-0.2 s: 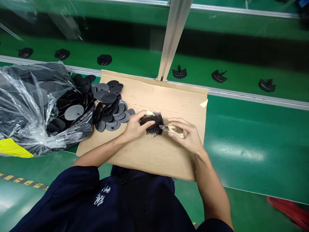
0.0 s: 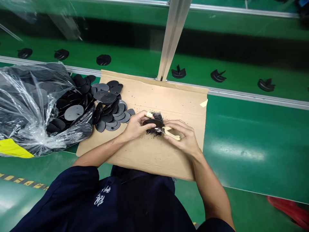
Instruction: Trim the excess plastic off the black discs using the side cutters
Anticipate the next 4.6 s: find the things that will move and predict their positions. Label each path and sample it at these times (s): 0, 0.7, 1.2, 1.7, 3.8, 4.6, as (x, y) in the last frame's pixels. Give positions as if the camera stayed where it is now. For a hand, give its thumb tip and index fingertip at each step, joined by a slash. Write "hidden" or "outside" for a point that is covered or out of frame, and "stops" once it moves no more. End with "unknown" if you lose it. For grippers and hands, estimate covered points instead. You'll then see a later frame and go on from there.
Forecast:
yellow-handled side cutters: (168, 133) (176, 128) (172, 128) (171, 130) (175, 120) (177, 118)
black plastic disc assembly: (152, 124) (154, 125) (154, 125) (155, 126) (140, 59) (140, 59)
notched black plastic piece: (179, 73) (179, 73) (179, 73) (179, 73) hidden (170, 137)
left hand: (157, 124)/(153, 119) (155, 124)/(158, 122) (157, 128)/(159, 124) (157, 129)/(159, 125) (167, 66)/(163, 62) (162, 128)/(162, 123)
right hand: (164, 135)/(162, 126) (170, 130)/(170, 121) (167, 130)/(169, 121) (169, 131)/(168, 122) (173, 123)/(175, 118) (166, 133)/(159, 120)

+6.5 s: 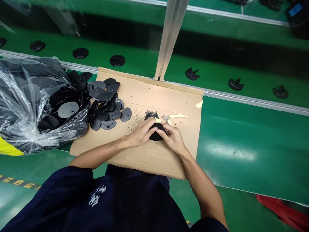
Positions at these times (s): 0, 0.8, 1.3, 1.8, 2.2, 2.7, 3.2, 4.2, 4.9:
yellow-handled side cutters: (172, 119) (172, 119) (172, 119) (172, 119) (172, 119) (172, 119) (172, 119) (171, 120) (171, 125)
notched black plastic piece: (157, 132) (157, 132) (155, 132) (155, 133) (154, 132) (152, 132) (152, 136) (150, 128) (147, 124)
flat black plastic disc: (155, 131) (155, 130) (154, 130) (154, 132) (153, 131) (151, 131) (152, 135) (149, 127) (147, 124)
left hand: (158, 128)/(162, 124) (157, 128)/(161, 123) (157, 134)/(161, 126) (158, 137)/(163, 127) (155, 131)/(161, 127) (158, 136)/(159, 129) (147, 130)/(158, 134) (155, 130)/(158, 124) (153, 126)/(155, 121)
right hand: (156, 130)/(159, 134) (158, 129)/(156, 132) (160, 132)/(155, 130) (159, 132)/(155, 131) (159, 132)/(158, 128) (161, 133)/(158, 132) (161, 134)/(159, 136) (162, 131)/(164, 118) (166, 127)/(163, 120)

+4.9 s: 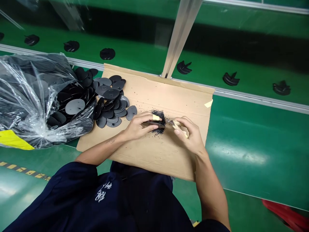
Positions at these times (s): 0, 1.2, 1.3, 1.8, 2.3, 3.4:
yellow-handled side cutters: (177, 126) (177, 127) (175, 126) (176, 132) (175, 136) (177, 130)
notched black plastic piece: (154, 124) (156, 126) (155, 126) (158, 122) (159, 125) (159, 129)
flat black plastic disc: (153, 124) (155, 125) (155, 125) (157, 121) (157, 124) (158, 128)
left hand: (159, 126)/(162, 121) (160, 128)/(162, 122) (159, 128)/(163, 122) (157, 121)/(154, 116) (158, 124)/(160, 121) (158, 129)/(162, 125)
right hand: (174, 128)/(170, 120) (171, 129)/(171, 121) (170, 129)/(171, 120) (171, 134)/(168, 124) (170, 138)/(169, 125) (172, 132)/(172, 122)

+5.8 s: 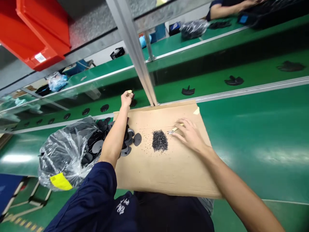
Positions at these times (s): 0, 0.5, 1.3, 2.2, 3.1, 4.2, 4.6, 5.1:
notched black plastic piece: hidden (163, 145) (162, 148) (159, 148) (155, 145) (155, 147) stops
flat black plastic disc: (137, 139) (137, 139) (162, 145) (161, 148) (157, 146) (157, 149) stops
right hand: (172, 133)/(172, 127) (161, 142)/(161, 139) (160, 148)/(162, 146) (157, 147)/(162, 148) (160, 146)/(158, 146) (161, 148)/(158, 148) stops

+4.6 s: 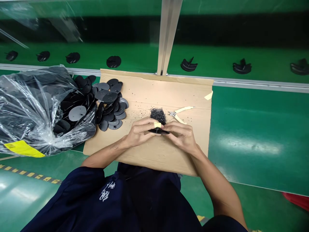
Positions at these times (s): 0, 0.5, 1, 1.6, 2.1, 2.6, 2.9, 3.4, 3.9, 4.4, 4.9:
yellow-handled side cutters: (178, 114) (178, 114) (178, 115) (175, 122) (171, 126) (171, 128) (171, 125) (172, 130) (162, 135) (167, 132) (172, 126)
notched black plastic piece: (159, 131) (159, 133) (152, 124) (150, 123) (153, 125) (153, 126) (150, 123) (149, 120) (153, 124) (154, 125) (155, 126)
flat black plastic disc: (157, 130) (157, 133) (151, 124) (150, 123) (152, 124) (152, 126) (149, 123) (149, 119) (152, 122) (153, 124) (154, 124)
left hand: (160, 133)/(163, 126) (160, 134)/(164, 128) (158, 127)/(161, 119) (157, 126)/(159, 119) (158, 128)/(160, 121) (158, 129)/(160, 123) (157, 125)/(158, 119) (154, 119)/(154, 115) (155, 122)/(153, 116) (156, 125)/(158, 123) (156, 126)/(157, 121)
right hand: (163, 131)/(159, 130) (163, 133)/(160, 132) (170, 125)/(173, 109) (172, 125)/(167, 113) (166, 129)/(164, 118) (165, 130)/(163, 121) (166, 126)/(164, 118) (166, 132)/(163, 126) (156, 138)/(154, 132) (162, 136)/(160, 126) (167, 128)/(166, 117)

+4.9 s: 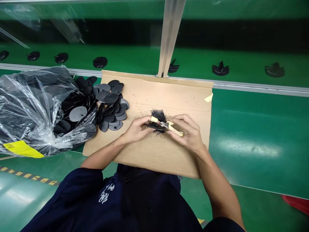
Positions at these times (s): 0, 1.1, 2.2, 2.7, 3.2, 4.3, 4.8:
yellow-handled side cutters: (172, 128) (171, 129) (182, 114) (183, 115) (183, 115) (184, 113) (190, 112)
notched black plastic piece: (155, 127) (155, 127) (149, 51) (147, 61) (123, 59) stops
flat black plastic disc: (154, 126) (154, 126) (150, 48) (148, 60) (123, 56) stops
notched black plastic piece: (173, 67) (173, 67) (173, 67) hidden hidden (150, 68) (175, 125)
left hand: (156, 128)/(158, 122) (156, 130)/(159, 124) (138, 61)/(139, 59) (145, 61)/(142, 57) (163, 66)/(160, 62) (146, 68)/(147, 64) (134, 109)/(131, 106)
right hand: (167, 130)/(166, 119) (167, 132)/(165, 124) (180, 115)/(179, 111) (181, 117)/(179, 112) (180, 117)/(179, 112) (183, 114)/(179, 108) (172, 120)/(173, 118)

